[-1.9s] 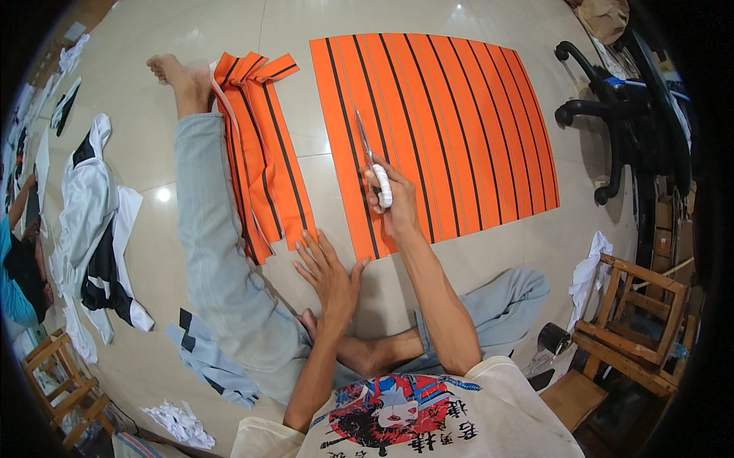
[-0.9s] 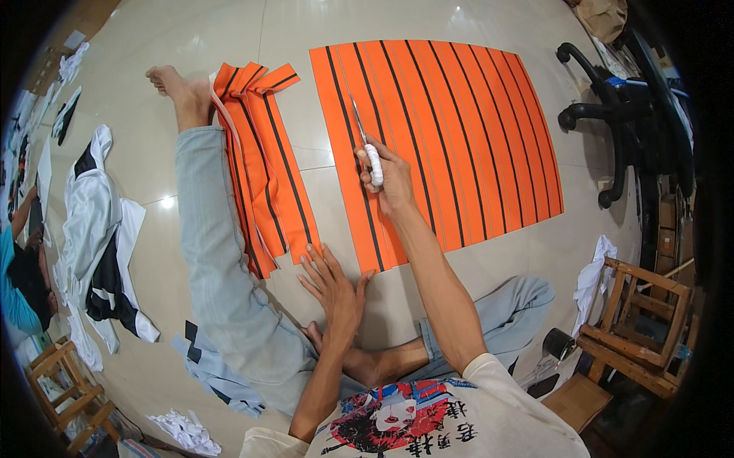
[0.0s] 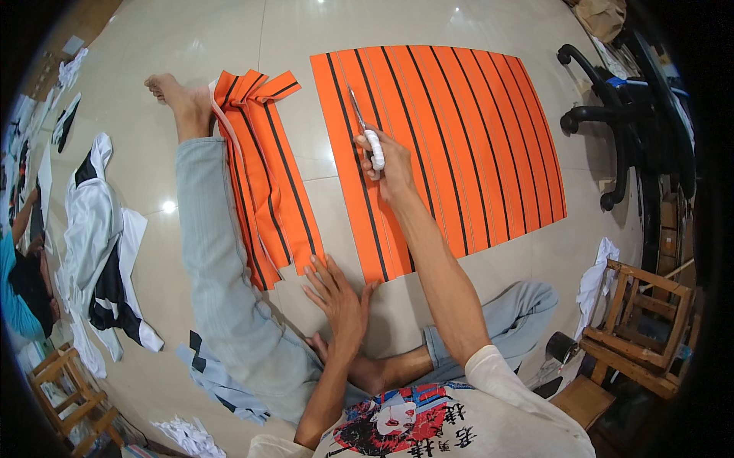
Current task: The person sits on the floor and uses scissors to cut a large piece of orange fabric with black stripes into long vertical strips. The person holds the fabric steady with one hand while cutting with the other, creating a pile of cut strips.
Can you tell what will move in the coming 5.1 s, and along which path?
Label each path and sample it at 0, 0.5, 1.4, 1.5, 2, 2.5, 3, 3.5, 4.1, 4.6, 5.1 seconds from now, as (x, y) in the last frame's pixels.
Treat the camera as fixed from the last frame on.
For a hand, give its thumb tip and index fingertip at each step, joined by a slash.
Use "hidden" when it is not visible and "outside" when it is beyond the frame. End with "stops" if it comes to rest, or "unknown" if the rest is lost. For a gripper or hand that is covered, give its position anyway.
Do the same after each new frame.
white-handled scissors: (365, 131) (360, 120) (355, 94) (354, 98) (354, 85) (350, 81) (363, 153) (349, 258) (362, 282) (453, 300) (545, 213)
large orange striped fabric sheet: (445, 151) (445, 151) (445, 151) (445, 151) (445, 151) (445, 151) (445, 151) (445, 151) (445, 151) (479, 157) (443, 161)
orange strip with black stripe: hidden hidden hidden hidden hidden hidden (347, 167) (346, 156) (284, 173) stops
pile of orange striped strips: (265, 175) (265, 175) (265, 175) (265, 175) (265, 175) (265, 175) (265, 175) (265, 175) (246, 169) (252, 173) (252, 173)
right hand: (359, 139)/(363, 126) (355, 127)/(360, 115) (349, 103)/(354, 94) (348, 104)/(353, 96) (350, 90)/(351, 86) (344, 87)/(348, 82) (365, 173)/(376, 141) (343, 288)/(352, 250) (353, 304)/(367, 266) (446, 315)/(460, 286) (532, 223)/(551, 211)

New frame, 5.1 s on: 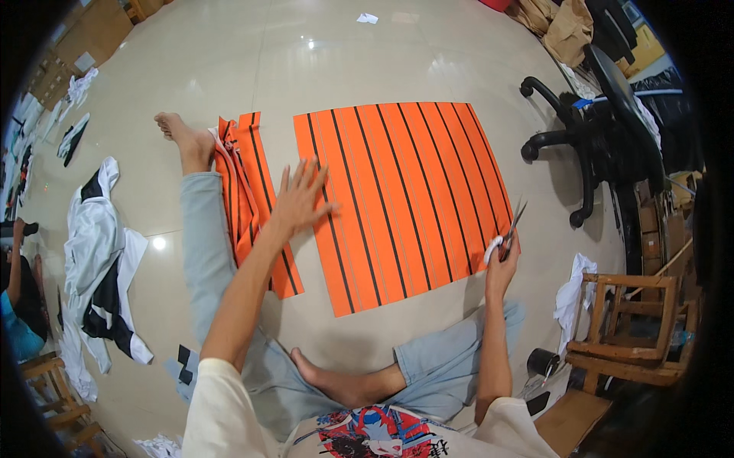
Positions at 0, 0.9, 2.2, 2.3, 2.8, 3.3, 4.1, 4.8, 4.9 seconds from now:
white-handled scissors: (508, 236) (480, 199) (364, 328) (363, 329) (362, 324) (360, 312) (359, 305) (354, 286) (352, 283)
large orange striped fabric sheet: (407, 197) (394, 187) stops
left hand: (339, 209)/(324, 166) (323, 203)/(303, 162) (335, 292)/(323, 287) (335, 292)/(323, 287) (336, 288)/(324, 283) (336, 289)/(324, 283) (336, 290)/(325, 284) stops
right hand: (496, 246)/(514, 233) (470, 212)/(482, 194) (362, 343)/(365, 318) (360, 344)/(365, 318) (358, 340)/(363, 314) (357, 328)/(361, 304) (355, 320)/(359, 297) (349, 301)/(353, 280) (349, 296)/(352, 277)

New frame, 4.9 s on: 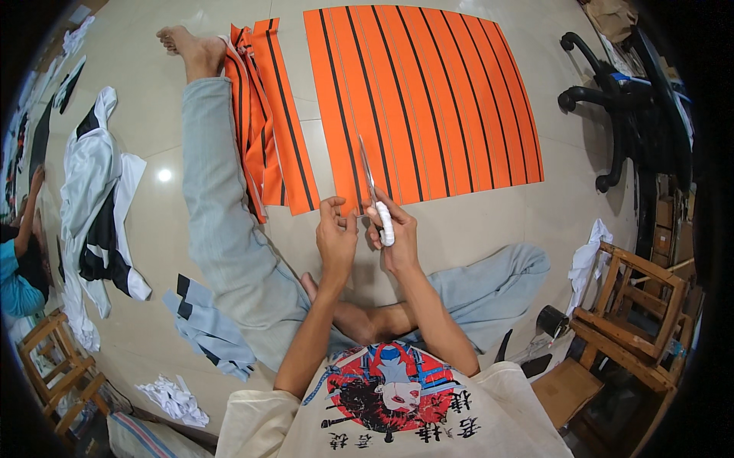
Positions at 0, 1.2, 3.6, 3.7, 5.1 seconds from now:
white-handled scissors: (374, 196) (369, 158) (353, 85) (352, 82) (344, 59)
right hand: (370, 210)/(374, 190) (364, 168)/(368, 153) (345, 91)/(350, 84) (344, 88)/(349, 81) (337, 65)/(345, 57)

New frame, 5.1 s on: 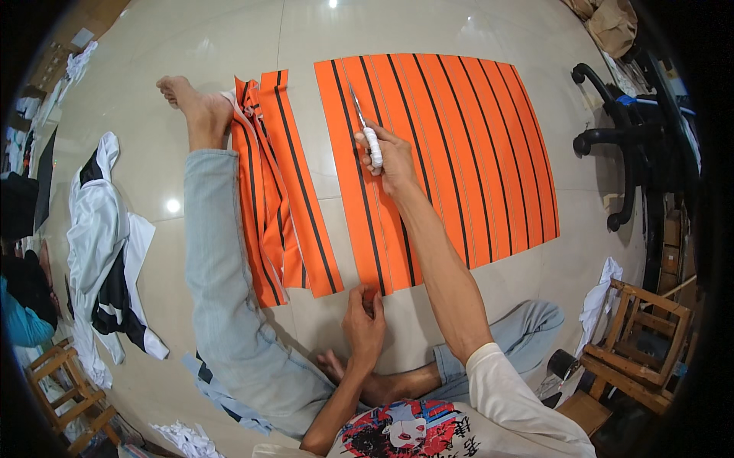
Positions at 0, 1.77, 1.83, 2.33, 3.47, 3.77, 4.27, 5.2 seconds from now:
white-handled scissors: (365, 127) (357, 93) (357, 94) (349, 88) (440, 349) (436, 334) (417, 329) (417, 333)
large orange striped fabric sheet: (443, 161) (443, 161) (443, 161) (443, 161) (443, 161) (463, 162) (461, 174) (464, 181)
orange strip with black stripe: hidden hidden hidden (352, 168) (340, 240) stops
left hand: (378, 294)/(368, 288) (380, 301)/(371, 295) (380, 301)/(371, 295) (381, 296)/(370, 289) (395, 277)/(380, 270) (388, 267)/(382, 268) (380, 284)/(371, 278) (380, 286)/(371, 282)
right hand: (358, 136)/(365, 122) (354, 97)/(356, 91) (351, 100)/(357, 91) (347, 100)/(358, 75) (440, 364)/(442, 336) (441, 347)/(438, 321) (416, 346)/(419, 317) (412, 349)/(417, 320)

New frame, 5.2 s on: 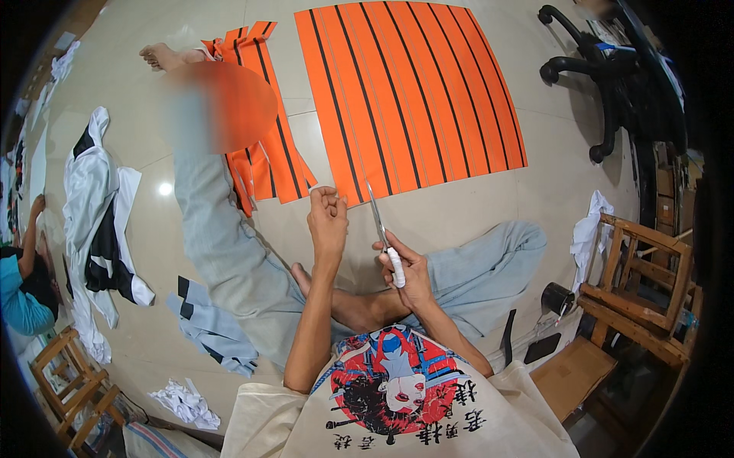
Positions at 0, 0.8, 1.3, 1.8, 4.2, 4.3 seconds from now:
white-handled scissors: (385, 243) (378, 218) (377, 208) (375, 197) (361, 141) (361, 141)
right hand: (381, 258)/(385, 231) (375, 234)/(380, 208) (372, 223)/(376, 199) (370, 213)/(374, 189) (353, 149)/(359, 133) (354, 150)/(359, 134)

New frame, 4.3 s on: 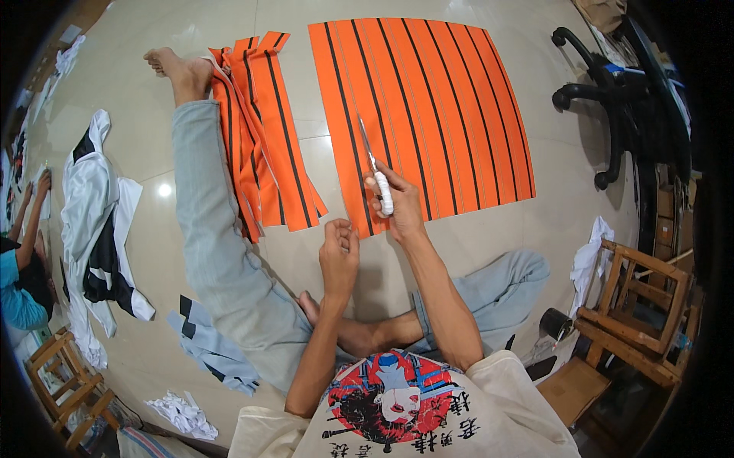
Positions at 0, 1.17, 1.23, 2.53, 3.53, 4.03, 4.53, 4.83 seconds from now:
white-handled scissors: (374, 169) (368, 137) (367, 136) (360, 91) (354, 69) (351, 56) (348, 47) (346, 46)
right hand: (367, 180)/(372, 161) (359, 144)/(365, 131) (359, 142)/(365, 129) (351, 97)/(358, 89) (345, 72)/(351, 67) (342, 60)/(350, 55) (339, 50)/(346, 48) (338, 49)/(345, 46)

